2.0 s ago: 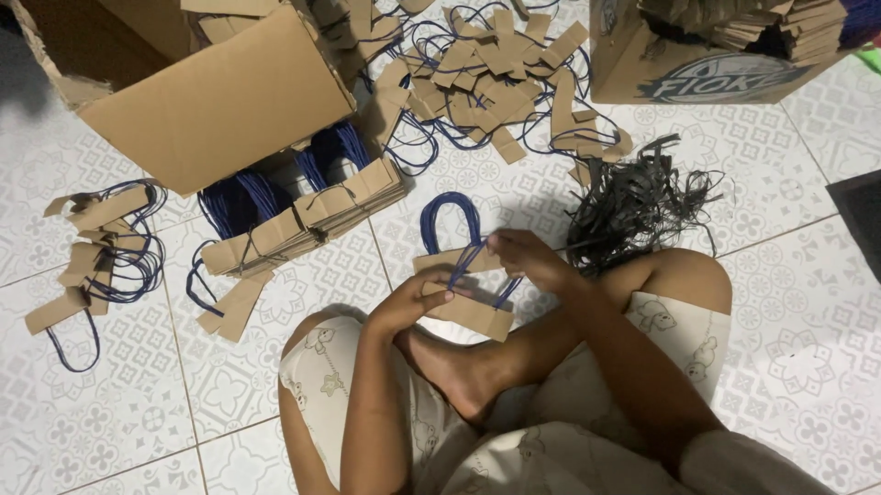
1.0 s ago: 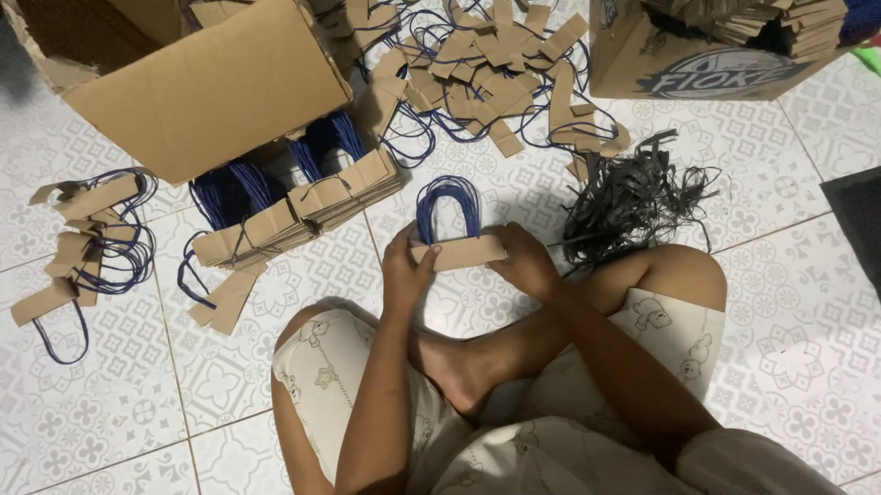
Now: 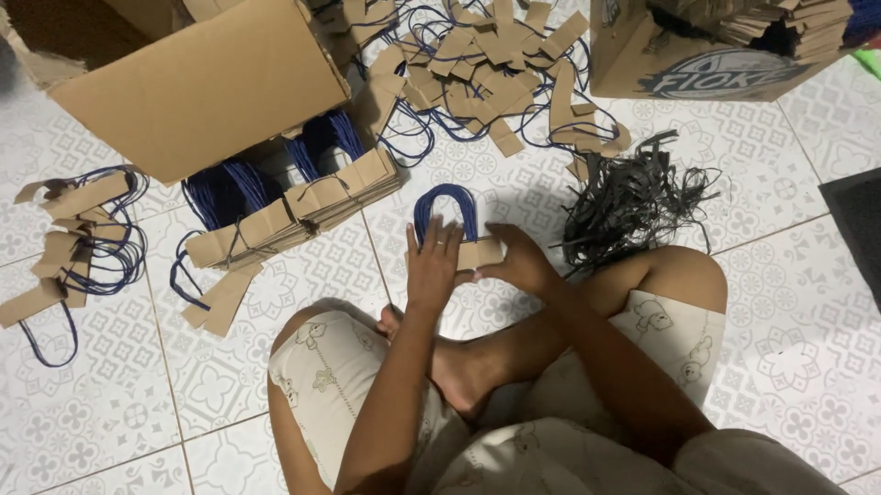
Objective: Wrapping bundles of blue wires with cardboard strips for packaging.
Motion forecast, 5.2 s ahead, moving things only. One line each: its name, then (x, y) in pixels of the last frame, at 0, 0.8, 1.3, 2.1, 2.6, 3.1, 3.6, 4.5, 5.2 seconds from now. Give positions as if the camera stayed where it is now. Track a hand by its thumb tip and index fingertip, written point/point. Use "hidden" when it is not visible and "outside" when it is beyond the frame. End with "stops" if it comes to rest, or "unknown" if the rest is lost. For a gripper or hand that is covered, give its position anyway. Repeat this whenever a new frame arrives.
left hand: (478, 276)/(462, 228) (434, 252)/(405, 246) (421, 281)/(410, 247) (433, 281)/(421, 249) (434, 282)/(421, 249) (433, 283)/(419, 251) (482, 278)/(469, 233) (510, 285)/(473, 227) (453, 234)/(435, 205)
right hand: (475, 273)/(487, 226) (471, 243)/(492, 233) (485, 273)/(478, 232) (495, 266)/(488, 232) (493, 272)/(488, 233) (498, 271)/(490, 237) (488, 263)/(497, 228) (523, 189)/(529, 183) (537, 167)/(535, 133)

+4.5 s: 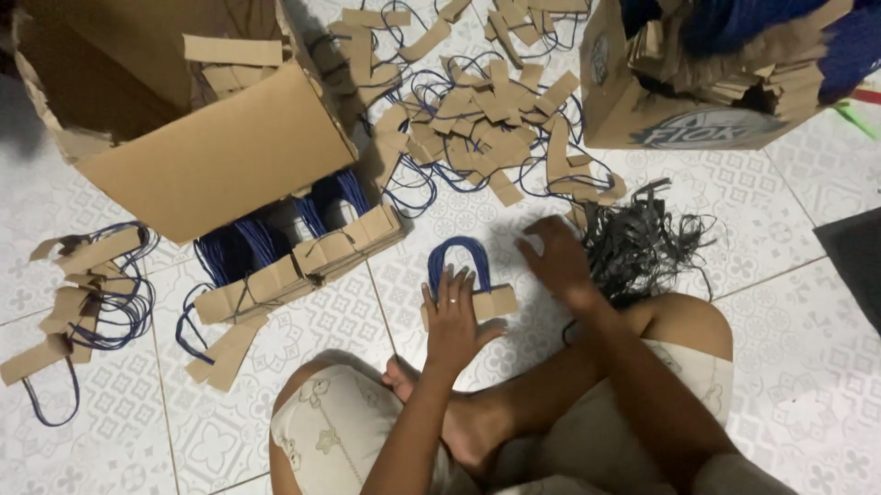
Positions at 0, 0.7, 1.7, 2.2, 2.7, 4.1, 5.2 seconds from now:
cardboard strip with blue cord loop: hidden (513, 189) (430, 289) (450, 287) (448, 288) (454, 293) (461, 305)
left hand: (511, 335)/(473, 277) (453, 287)/(435, 258) (421, 279)/(427, 259) (434, 286)/(438, 278) (424, 285)/(440, 281) (435, 296)/(425, 297) (446, 303)/(436, 303)
right hand: (520, 240)/(526, 233) (533, 221)/(529, 190) (483, 287)/(496, 239) (469, 291)/(473, 286) (481, 278)/(476, 285) (482, 297)/(481, 285) (499, 268)/(489, 266)

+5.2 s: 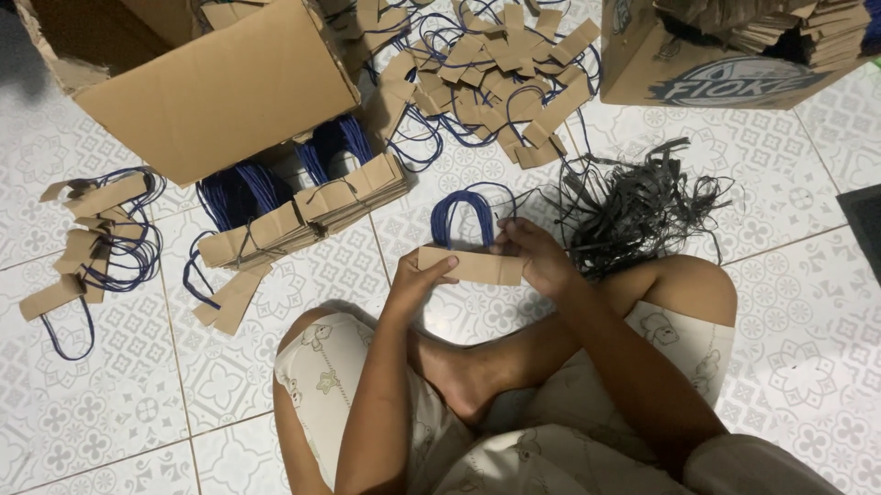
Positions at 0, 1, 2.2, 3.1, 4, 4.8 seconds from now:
left hand: (456, 259)/(446, 258) (443, 260)/(435, 248) (487, 257)/(479, 239) (497, 279)/(480, 236) (440, 244)/(423, 239) (476, 286)/(465, 245)
right hand: (511, 225)/(501, 223) (502, 251)/(504, 239) (502, 274)/(497, 242) (495, 264)/(506, 228) (497, 248)/(509, 234) (498, 267)/(491, 257)

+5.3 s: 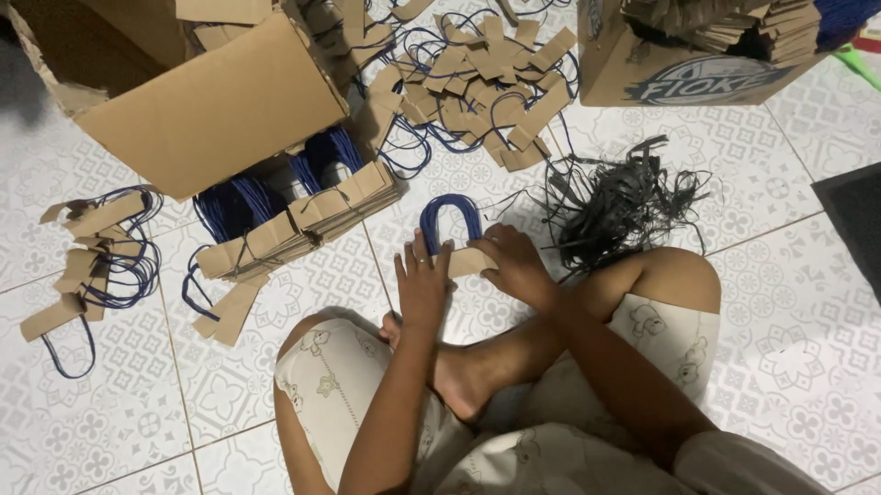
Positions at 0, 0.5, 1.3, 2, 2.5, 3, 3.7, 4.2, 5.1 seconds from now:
cardboard strip with blue cord loop: hidden hidden hidden (524, 137) (509, 126) (524, 160) (459, 199) (404, 200) (442, 243)
cardboard strip with blue cord loop: hidden hidden hidden hidden hidden (479, 140) (544, 216) (524, 216) (455, 234)
left hand: (451, 288)/(446, 241) (449, 283)/(451, 246) (452, 285)/(443, 253) (474, 261)/(431, 212) (449, 232)/(446, 212) (464, 237)/(436, 204) (439, 228)/(442, 206) (420, 232)/(434, 215) (399, 252)/(426, 230)
right hand: (486, 273)/(471, 245) (490, 279)/(468, 245) (482, 285)/(463, 232) (498, 181)/(504, 174) (502, 160)/(509, 126) (571, 184)/(559, 149) (579, 193)/(589, 186) (574, 219)/(581, 222) (496, 242)/(478, 245)

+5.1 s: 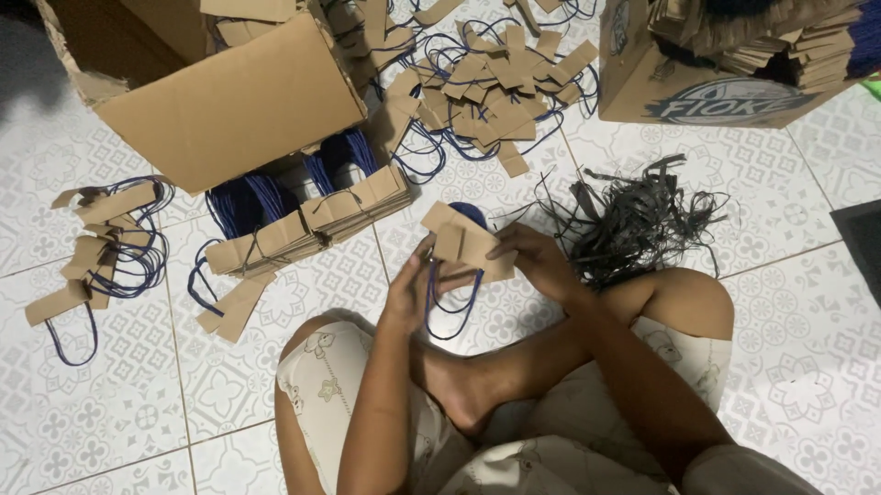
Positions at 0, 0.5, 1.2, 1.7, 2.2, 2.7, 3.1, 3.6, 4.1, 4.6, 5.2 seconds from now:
cardboard strip with blue cord loop: (454, 252) (468, 277) (460, 263) (460, 261) (464, 255) (467, 259) (467, 260) (466, 259) (475, 272) (498, 227) (498, 227)
cardboard strip with blue cord loop: (468, 243) (473, 251) (467, 245) (470, 246) (467, 246) (468, 255) (469, 258) (468, 256) (477, 269) (504, 225) (501, 224)
left hand: (411, 258)/(438, 237) (487, 300)/(439, 237) (464, 263)/(436, 237) (461, 261)/(431, 237) (453, 256)/(441, 230) (448, 255)/(452, 246) (434, 248)/(450, 245) (420, 249)/(439, 237) (447, 246)/(460, 246) (413, 248)/(442, 247) (417, 245)/(438, 250)
right hand: (509, 253)/(491, 255) (494, 263)/(498, 238) (486, 258)/(479, 233) (473, 263)/(483, 230) (475, 262)/(484, 231) (476, 263)/(487, 236) (482, 273)/(486, 238) (507, 252)/(509, 243) (492, 275)/(491, 269) (510, 233)/(509, 232) (512, 227)/(513, 233)

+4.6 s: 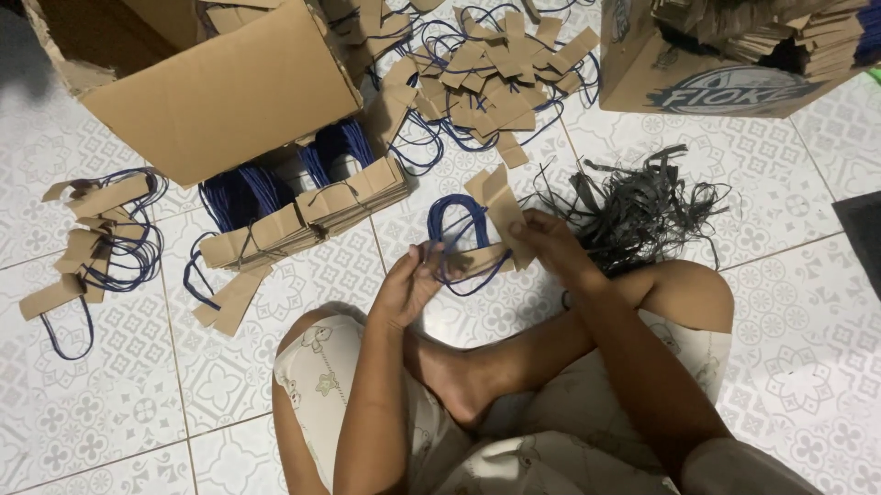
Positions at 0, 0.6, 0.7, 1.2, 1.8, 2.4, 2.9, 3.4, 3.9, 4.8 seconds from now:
cardboard strip with blue cord loop: (498, 220) (498, 219) (495, 218) (499, 223) (500, 222) (463, 251) (471, 246) (471, 261) stops
cardboard strip with blue cord loop: (504, 217) (501, 217) (498, 215) (501, 220) (503, 220) (465, 251) (473, 246) (473, 261) stops
left hand: (412, 242)/(441, 241) (416, 239)/(437, 244) (406, 237)/(430, 242) (417, 244)/(447, 246) (448, 260)/(454, 242) (452, 237)/(452, 222) (450, 244)/(451, 219) (441, 272)/(440, 259) (446, 265)/(449, 253) (453, 283)/(455, 248)
right hand: (510, 226)/(509, 225) (512, 220)/(513, 225) (510, 223)/(511, 227) (514, 223)/(514, 227) (525, 220)/(527, 215) (490, 250)/(482, 252) (507, 244)/(512, 239) (506, 259)/(506, 242) (497, 265)/(494, 250) (492, 278)/(473, 245)

